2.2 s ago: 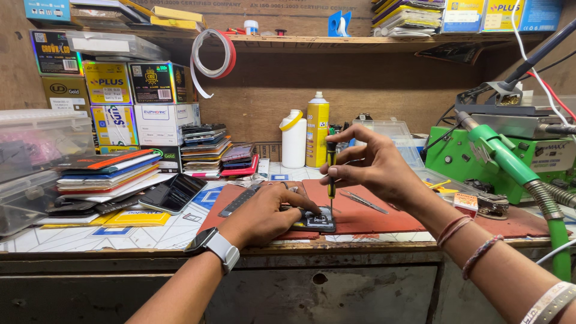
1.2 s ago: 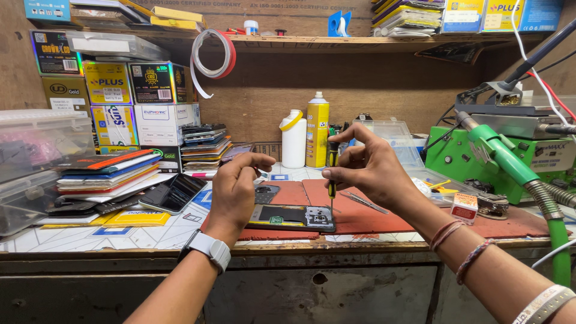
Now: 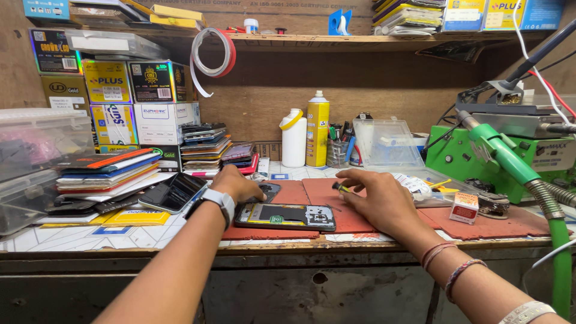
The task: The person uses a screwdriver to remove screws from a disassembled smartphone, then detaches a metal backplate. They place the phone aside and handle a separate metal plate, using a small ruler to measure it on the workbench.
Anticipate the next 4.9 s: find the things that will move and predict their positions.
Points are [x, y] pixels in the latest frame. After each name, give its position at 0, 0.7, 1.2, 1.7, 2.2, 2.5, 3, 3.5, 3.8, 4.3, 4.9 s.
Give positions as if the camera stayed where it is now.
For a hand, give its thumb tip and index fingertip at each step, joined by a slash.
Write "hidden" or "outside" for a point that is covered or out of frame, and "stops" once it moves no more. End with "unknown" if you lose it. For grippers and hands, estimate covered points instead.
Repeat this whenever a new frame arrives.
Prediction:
black and yellow screwdriver: [343, 188] [353, 198] [372, 213] stops
opened smartphone body: [285, 217] [285, 217] [284, 218] [279, 210] [265, 216] stops
gray phone backplate: [267, 192] [242, 162] [241, 172] [246, 175] [268, 175] [269, 174] [288, 177] [290, 174] [292, 168] [292, 170] [259, 155]
left hand: [264, 198]/[243, 187] [236, 145]/[228, 142] [228, 161]/[218, 151] [232, 161]/[232, 152] [259, 153]/[261, 164] [258, 150]/[262, 162] [265, 159]/[267, 169] [264, 163]/[269, 170] [265, 163]/[271, 169] [265, 160]/[272, 169] [245, 150]/[252, 151]
right hand: [340, 196]/[339, 175] [333, 202]/[329, 184] [321, 232]/[313, 197] [318, 215]/[298, 168] [289, 173]/[288, 173] [288, 173]/[286, 182] [306, 162]/[301, 171] [293, 171]/[285, 173] [294, 167]/[287, 168] [294, 168]/[287, 171] [319, 156]/[314, 163]

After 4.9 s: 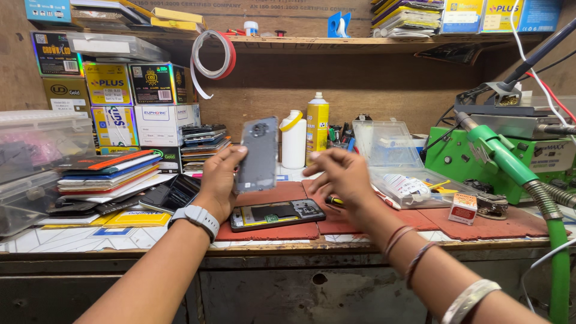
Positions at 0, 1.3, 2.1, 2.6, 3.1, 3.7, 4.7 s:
opened smartphone body: [277, 214] [277, 214] [277, 214] [277, 214] [257, 203] [275, 212] hidden
gray phone backplate: [257, 155] [281, 186] [276, 216] [273, 226] [280, 220] [329, 183] [304, 212]
left hand: [244, 150]/[252, 151] [274, 168]/[278, 170] [272, 188]/[272, 196] [279, 210]/[278, 212] [287, 202]/[289, 200] [280, 227]/[274, 200] [296, 209]/[294, 194]
right hand: [318, 155]/[313, 163] [333, 206]/[337, 205] [334, 203]/[332, 207] [335, 200]/[333, 206] [326, 213]/[325, 217] [366, 178]/[363, 183] [337, 198]/[338, 201]

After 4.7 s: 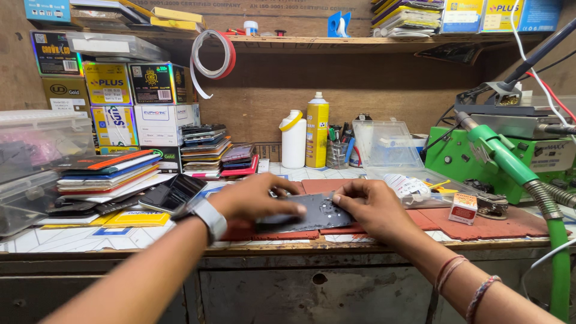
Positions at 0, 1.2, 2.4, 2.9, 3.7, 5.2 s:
gray phone backplate: [304, 213] [318, 212] stops
left hand: [296, 210]/[294, 195] [328, 224]/[317, 207] [331, 229]/[332, 214] stops
right hand: [338, 199]/[338, 201] [354, 216]/[351, 216] [352, 217]/[346, 218] stops

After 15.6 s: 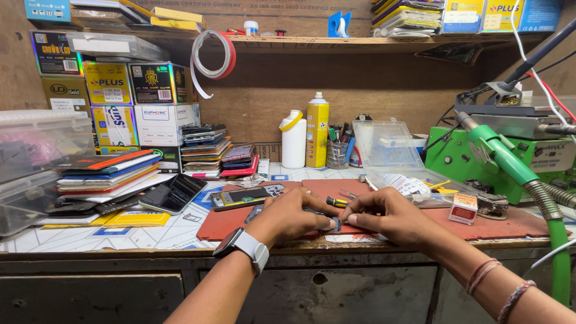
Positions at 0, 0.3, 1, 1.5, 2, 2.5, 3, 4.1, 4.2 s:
gray phone backplate: [317, 214] [316, 214] [273, 215] stops
worn gray workbench drawer: [320, 295] [320, 295] [320, 295] [320, 295] [328, 298] [328, 300] [331, 303] stops
left hand: [333, 230]/[336, 214] [333, 228]/[336, 216] [325, 285]/[351, 222] [317, 278]/[347, 219] [319, 276]/[350, 217] [317, 280]/[350, 218] [321, 289]/[350, 215] [320, 291]/[351, 223] [319, 291]/[350, 221]
right hand: [351, 220]/[346, 223] [352, 217]/[346, 220] [355, 220]/[349, 216] stops

